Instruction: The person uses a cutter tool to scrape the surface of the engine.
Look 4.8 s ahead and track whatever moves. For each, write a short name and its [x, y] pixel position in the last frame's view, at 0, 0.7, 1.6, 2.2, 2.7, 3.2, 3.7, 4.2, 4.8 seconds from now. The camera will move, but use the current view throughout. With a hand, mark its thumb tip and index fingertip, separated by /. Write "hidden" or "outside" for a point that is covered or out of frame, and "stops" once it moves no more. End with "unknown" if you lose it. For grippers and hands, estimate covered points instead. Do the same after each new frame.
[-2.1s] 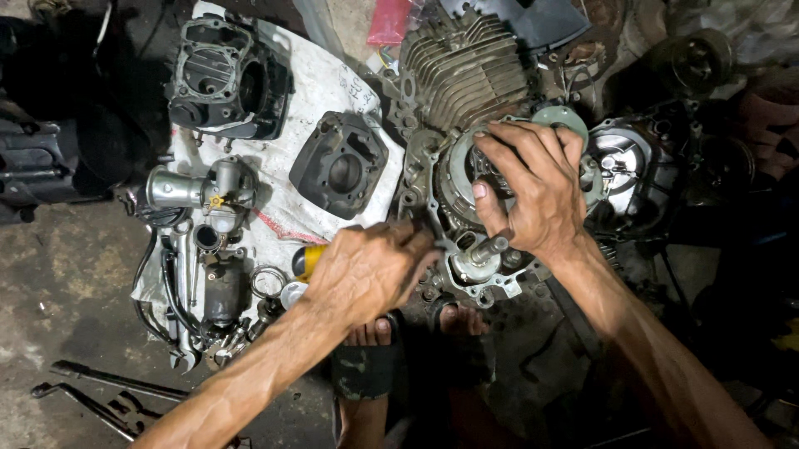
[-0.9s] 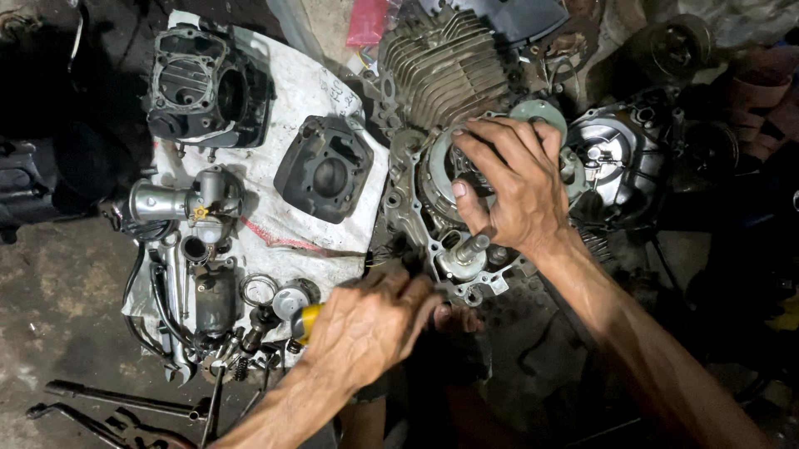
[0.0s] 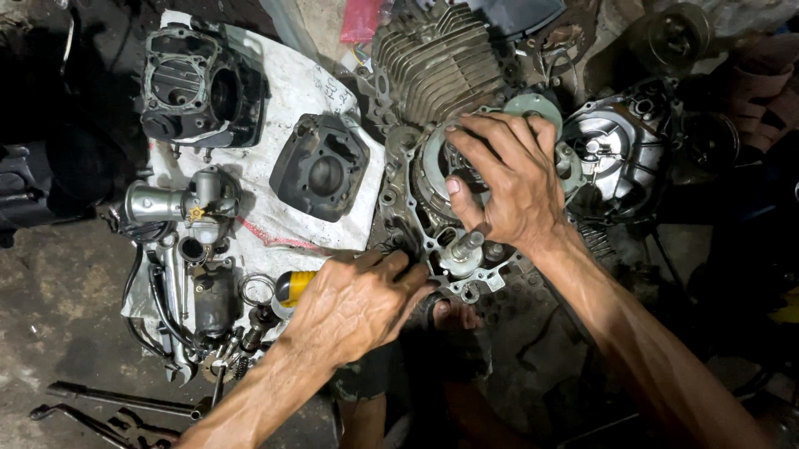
yellow utility cutter: [337, 281] [407, 368] [428, 375] [434, 378] [440, 377] [442, 377] [383, 340] [498, 392] [580, 313]
left hand: [429, 283]/[426, 275] [432, 301]/[428, 308] [443, 304]/[447, 334] [454, 310]/[459, 311] [453, 297]/[456, 304] [461, 302]/[447, 329] [415, 273]/[418, 288] [495, 346]/[495, 336] [540, 384]/[516, 340]
right hand: [449, 180]/[447, 134] [456, 179]/[452, 135] [460, 180]/[455, 133] [459, 180]/[456, 135] [458, 180]/[457, 135] [459, 182]/[458, 136] [457, 178]/[456, 133] [571, 251]/[546, 239] [559, 314]/[555, 292]

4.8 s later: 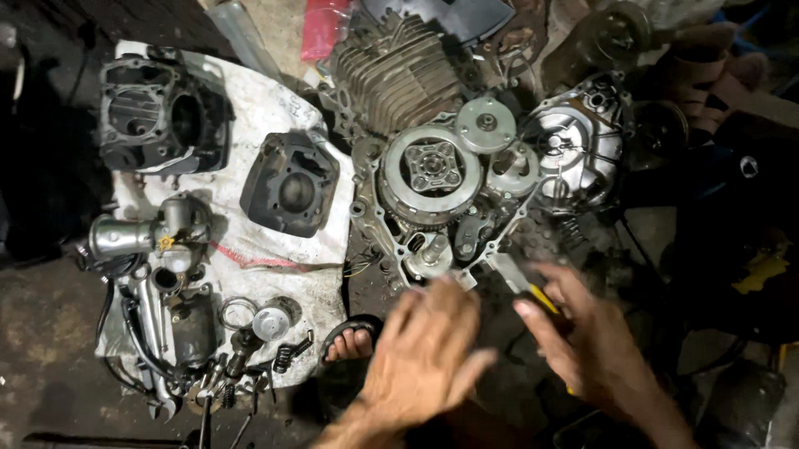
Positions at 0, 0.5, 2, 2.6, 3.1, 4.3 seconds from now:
yellow utility cutter: [544, 306] [522, 316] [421, 99] [292, 142] [295, 132] [297, 128]
engine with finned cylinder and exposed clutch: [424, 145] [424, 145] [424, 145] [400, 156] stops
left hand: [508, 380]/[483, 339] [499, 405]/[456, 387] [347, 104]/[367, 136] [321, 99]/[346, 127] [362, 137]/[365, 142] [364, 156]/[370, 158]
right hand: [525, 308]/[520, 287] [497, 322]/[480, 286] [411, 140]/[421, 94] [389, 85]/[389, 66] [376, 95]/[369, 98] [374, 102]/[384, 116]

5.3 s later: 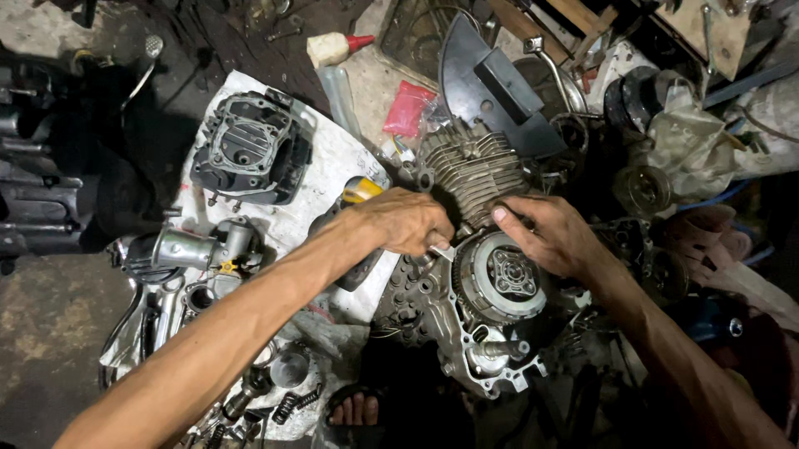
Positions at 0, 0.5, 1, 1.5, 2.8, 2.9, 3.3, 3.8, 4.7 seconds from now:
yellow utility cutter: [387, 210] [392, 204] [374, 256] [465, 207] [465, 172] [454, 179] [436, 195] [432, 185] [427, 185]
engine with finned cylinder and exposed clutch: [482, 249] [483, 250] [486, 251] [505, 252] [504, 227] stops
left hand: [443, 248]/[438, 251] [451, 245]/[444, 246] [440, 289]/[436, 294] [500, 168]/[484, 172] [478, 218]/[467, 201] [474, 221]/[454, 185] [471, 223]/[453, 209] [473, 216]/[454, 207] [467, 212]/[445, 200]
right hand: [497, 215]/[494, 222] [495, 215]/[493, 220] [493, 215]/[488, 218] [523, 175]/[507, 194] [450, 156]/[454, 125] [440, 168]/[436, 137] [452, 132]/[451, 109] [453, 124]/[448, 122] [454, 123]/[451, 125]

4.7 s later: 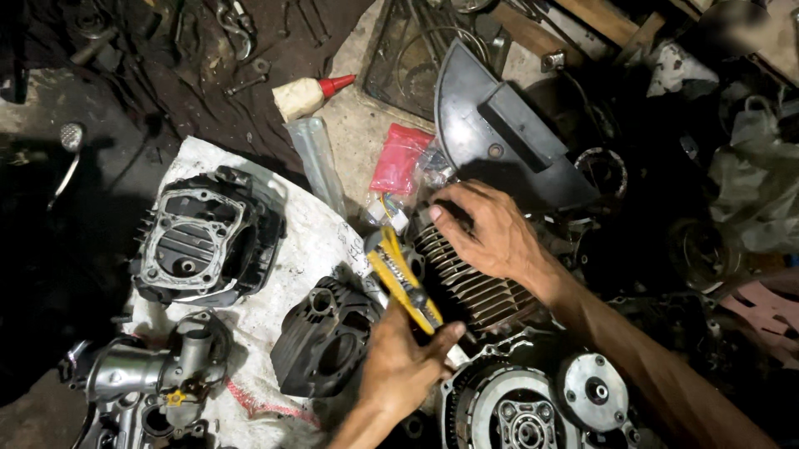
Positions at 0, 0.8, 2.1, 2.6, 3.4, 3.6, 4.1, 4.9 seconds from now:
yellow utility cutter: [407, 284] [397, 291] [414, 289] [429, 277] [415, 283] [403, 296] [399, 296] [424, 288]
engine with finned cylinder and exposed clutch: [504, 345] [507, 346] [506, 349] [514, 344] [515, 338] stops
left hand: [458, 326]/[432, 298] [453, 332]/[424, 296] [460, 331]/[427, 284] [474, 323]/[443, 297] [470, 321]/[441, 297] [464, 321]/[436, 307] [460, 323]/[429, 310] [475, 327]/[449, 310]
right hand: [435, 212]/[434, 207] [435, 210]/[437, 208] [435, 211]/[436, 208] [437, 212]/[438, 210] [444, 208]/[447, 206] [448, 206]/[448, 203] stops

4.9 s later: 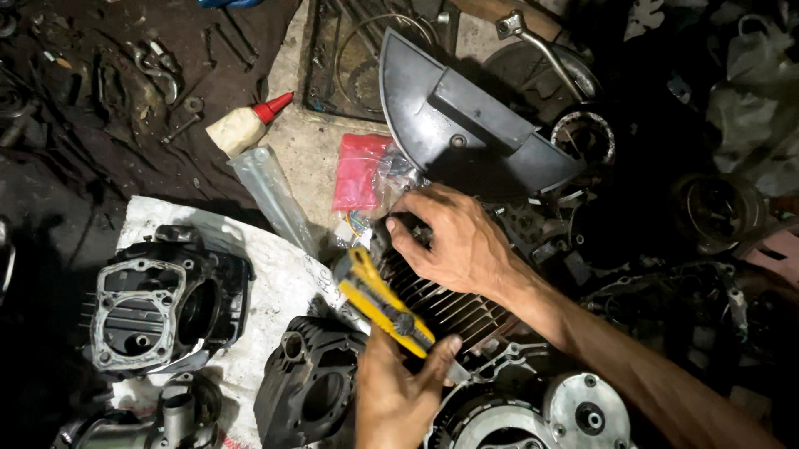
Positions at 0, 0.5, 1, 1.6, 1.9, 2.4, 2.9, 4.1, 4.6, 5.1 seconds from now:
yellow utility cutter: [390, 312] [361, 321] [343, 347] [359, 343] [377, 324] [411, 300] [414, 304] hidden [399, 293] [363, 369]
left hand: [450, 347]/[422, 330] [444, 325]/[411, 318] [409, 339]/[382, 339] [429, 347]/[401, 335] [441, 341]/[413, 332] [467, 339]/[432, 293] [425, 351]/[355, 328] [470, 370]/[494, 349] [456, 369]/[470, 364] [453, 370]/[456, 366]
right hand: [390, 223]/[396, 216] [398, 223]/[400, 218] [470, 385]/[461, 381] [472, 344]/[482, 338] [498, 251]/[520, 260] [406, 311]/[387, 231] [397, 295]/[378, 238] [413, 229]/[396, 220] stops

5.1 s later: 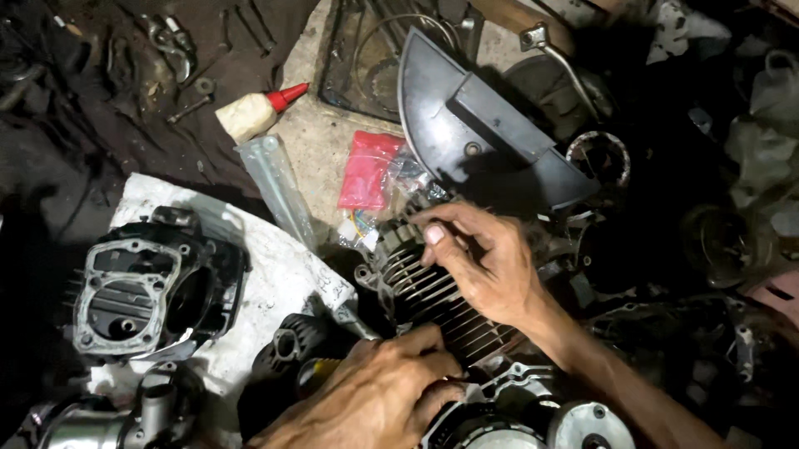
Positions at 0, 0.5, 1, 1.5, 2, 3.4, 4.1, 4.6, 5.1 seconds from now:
yellow utility cutter: [362, 378] [370, 344] [376, 324] [370, 327] [385, 316] hidden hidden [426, 428] [424, 433]
left hand: [458, 387]/[459, 383] [457, 379]/[451, 378] [428, 384]/[438, 381] [430, 381]/[430, 382] [441, 374]/[450, 373] [467, 378]/[448, 393] [446, 400]/[439, 394] [464, 393]/[444, 402] [464, 396]/[447, 401]

